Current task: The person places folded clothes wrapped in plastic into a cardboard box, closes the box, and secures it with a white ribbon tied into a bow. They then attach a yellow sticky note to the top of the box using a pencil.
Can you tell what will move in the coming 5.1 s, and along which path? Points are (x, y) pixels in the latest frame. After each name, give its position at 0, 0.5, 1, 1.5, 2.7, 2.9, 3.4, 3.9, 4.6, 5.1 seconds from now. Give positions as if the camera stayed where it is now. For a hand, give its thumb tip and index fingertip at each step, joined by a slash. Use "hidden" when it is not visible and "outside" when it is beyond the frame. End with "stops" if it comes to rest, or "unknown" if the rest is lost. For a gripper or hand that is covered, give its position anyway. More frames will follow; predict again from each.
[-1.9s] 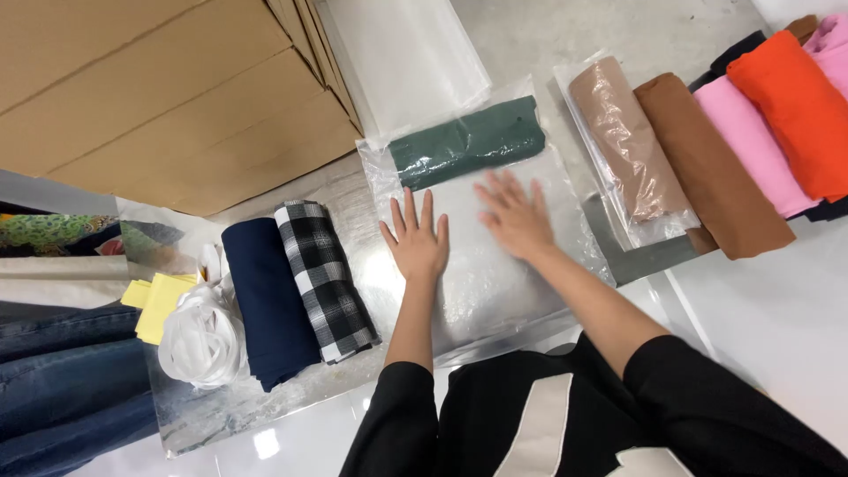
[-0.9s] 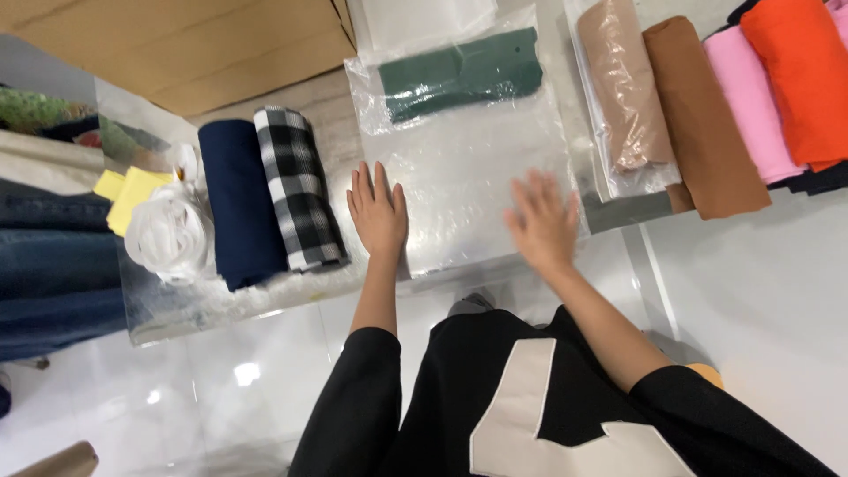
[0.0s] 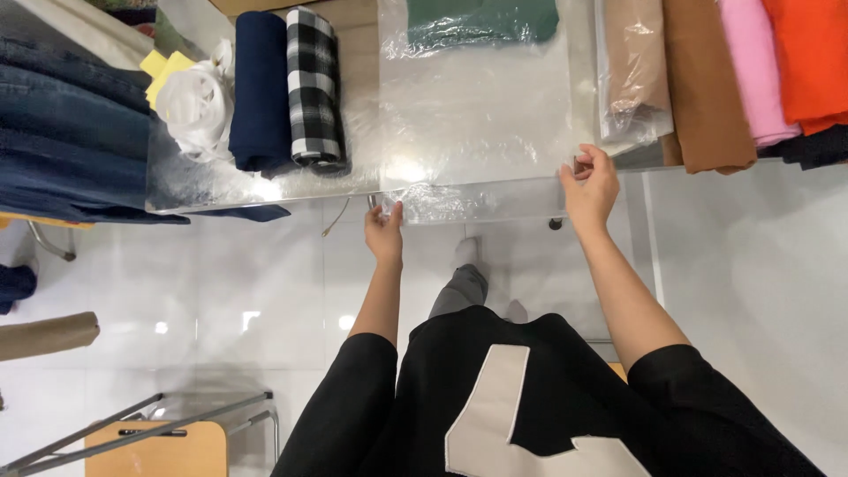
green garment in clear plastic bag: (480, 46) (485, 64) (488, 68) (484, 66) (476, 47) (475, 42) (455, 18) outside (462, 44) (461, 52)
left hand: (401, 204)/(380, 208) (405, 224)/(408, 232) (539, 225)/(536, 227) (451, 228)/(455, 233) (389, 130)/(386, 132) (384, 123)/(383, 127) outside (336, 5)/(338, 22) (367, 116)/(371, 124) (370, 121)/(364, 127)
right hand: (562, 170)/(580, 151) (570, 211)/(572, 211) (554, 226)/(556, 229) (562, 230)/(562, 235) (562, 109)/(568, 108) (564, 103)/(569, 106) outside (581, 2)/(585, 8) (555, 106)/(560, 112) (549, 117)/(557, 120)

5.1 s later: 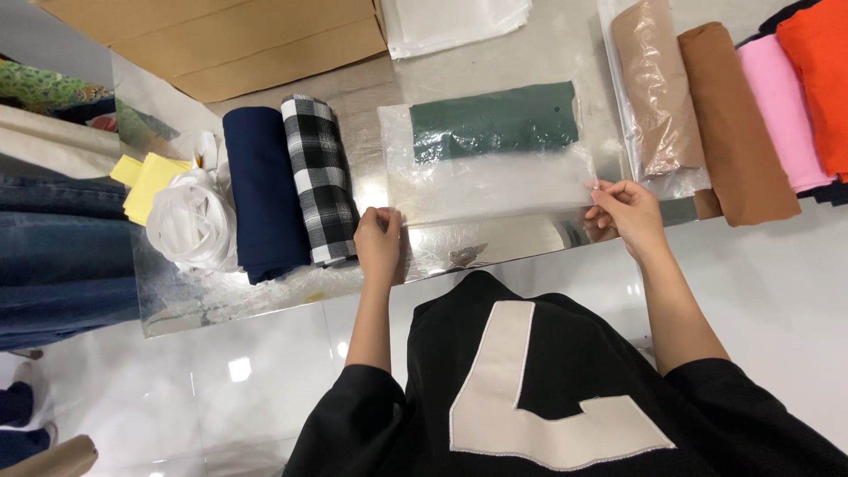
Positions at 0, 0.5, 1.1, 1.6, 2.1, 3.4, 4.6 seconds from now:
green garment in clear plastic bag: (492, 135) (492, 134) (493, 138) (493, 135) (491, 138) (493, 134) (498, 159)
left hand: (399, 216)/(393, 223) (440, 192)/(432, 177) (471, 166)/(457, 139) (473, 167)/(463, 131) (444, 172)/(407, 140) (387, 170)/(393, 173) (388, 182)/(387, 184)
right hand: (594, 192)/(602, 194) (571, 195)/(573, 189) (479, 144)/(475, 117) (475, 155)/(469, 122) (535, 141)/(557, 99) (592, 139)/(586, 143) (591, 186)/(593, 187)

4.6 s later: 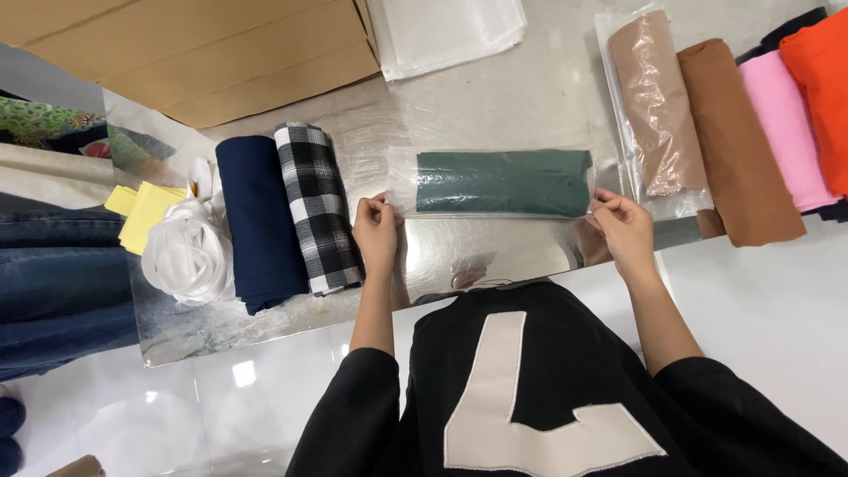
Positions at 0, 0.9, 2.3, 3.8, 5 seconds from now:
green garment in clear plastic bag: (497, 183) (492, 205) (736, 120) stops
left hand: (387, 210)/(385, 212) (395, 210)/(371, 197) (405, 77)/(400, 60) unknown
right hand: (592, 210)/(594, 211) (524, 216)/(548, 182) (618, 75)/(640, 33) (613, 16)/outside (767, 245)/(709, 215)

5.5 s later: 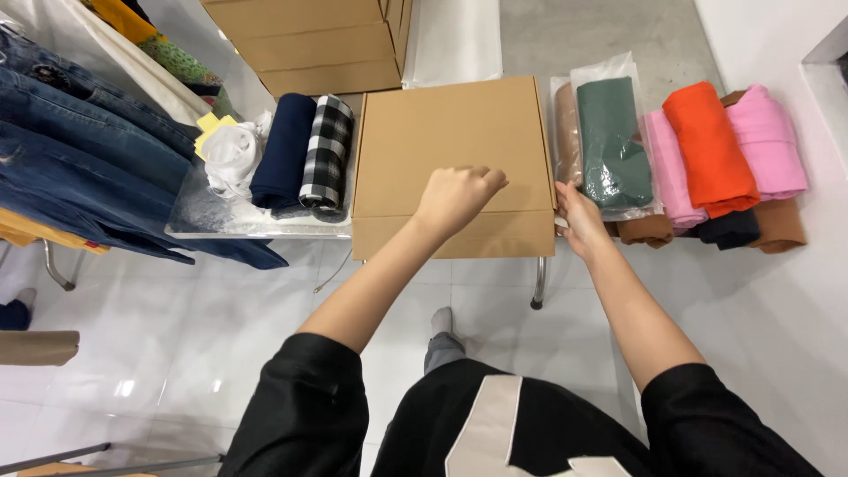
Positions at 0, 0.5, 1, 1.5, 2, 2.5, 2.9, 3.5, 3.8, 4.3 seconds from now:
green garment in clear plastic bag: (615, 138) (615, 138) (615, 138) (615, 138) (615, 138) (606, 135) (603, 126) (614, 126) (608, 53) (406, 123)
cardboard box with hinged lid: (453, 162) (456, 152) (448, 151) (442, 125) (439, 109) (446, 155) (443, 155) (439, 155) (439, 152) (438, 160)
left hand: (491, 190)/(494, 184) (455, 229)/(476, 208) (430, 118)/(450, 95) outside outside (439, 176)/(427, 155) (438, 173)/(427, 156) (438, 172)/(426, 154) (435, 174)/(426, 154) (350, 141)/(380, 136)
right hand: (568, 178)/(555, 179) (574, 184)/(564, 186) (540, 176)/(548, 161) (546, 185)/(544, 153) (595, 146)/(618, 129) (602, 151)/(647, 153) (598, 144)/(626, 145) (627, 140)/(649, 133) (618, 99)/(637, 84) (452, 128)/(441, 118)

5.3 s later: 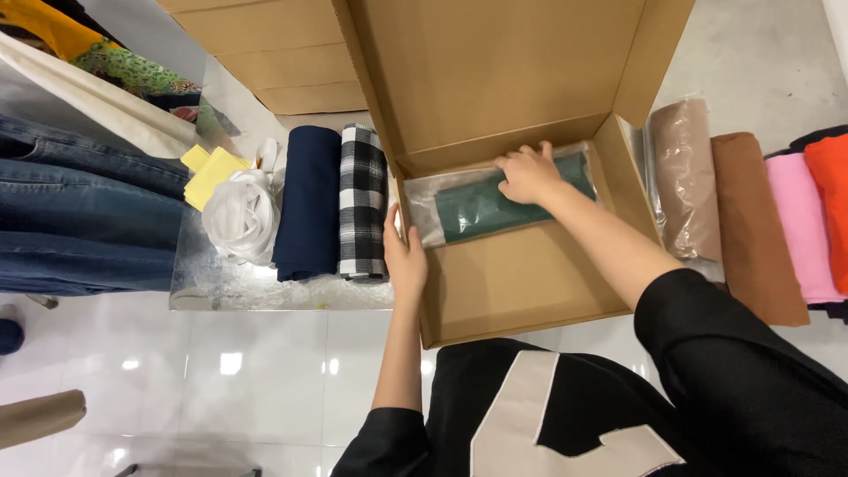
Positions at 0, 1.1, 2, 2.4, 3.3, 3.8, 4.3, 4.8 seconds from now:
tan garment in clear plastic bag: (684, 183) (661, 173) (751, 110) (520, 223) (515, 246) (515, 246) hidden hidden
cardboard box with hinged lid: (519, 238) (525, 229) (524, 228) (527, 227) (521, 220) (526, 225) (568, 261) (580, 301)
left hand: (408, 227)/(395, 207) (406, 220)/(393, 194) (401, 211)/(391, 185) (396, 204)/(384, 180) (396, 207)/(389, 187) (395, 209)/(368, 181) (386, 337)/(377, 303) (434, 395)/(410, 356)
right hand: (506, 185)/(498, 170) (642, 203)/(675, 188) (715, 160)/(763, 143) (564, 239)/(559, 206) (668, 63)/(663, 26) (667, 141)/(675, 110) (737, 296)/(732, 275) (762, 347)/(751, 312)

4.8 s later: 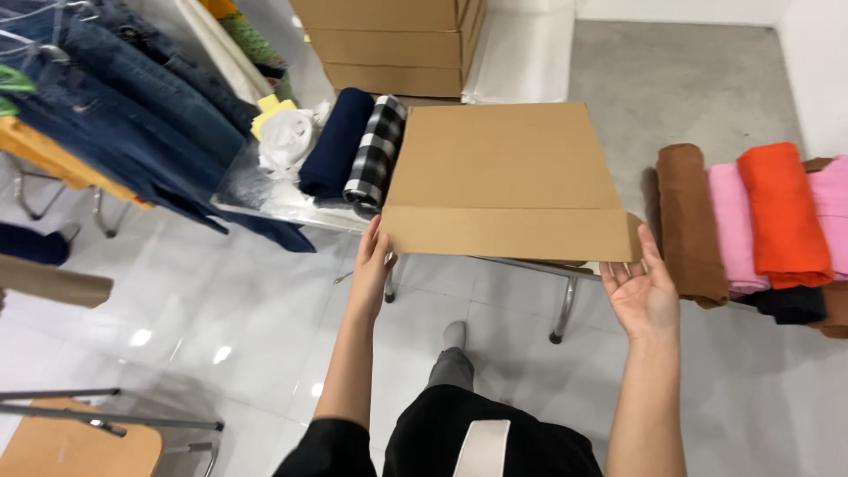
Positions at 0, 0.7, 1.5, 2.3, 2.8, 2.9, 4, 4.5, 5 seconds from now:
cardboard box with hinged lid: (504, 179) (507, 193) (503, 199) (505, 200) (504, 196) (504, 190) (504, 187) (500, 178) (501, 173)
left hand: (384, 234)/(376, 214) (397, 244)/(391, 238) (404, 235)/(397, 236) (404, 237)/(400, 242) (405, 251)/(392, 242) (393, 252)/(380, 237) (412, 272)/(390, 206) (411, 264)/(395, 203) (413, 254)/(395, 205)
right hand: (645, 250)/(644, 229) (633, 289)/(620, 271) (594, 253)/(613, 236) (583, 266)/(600, 256) (584, 273)/(610, 253) (594, 275)/(625, 247) (582, 275)/(618, 216) (576, 269)/(605, 203) (574, 263)/(603, 208)

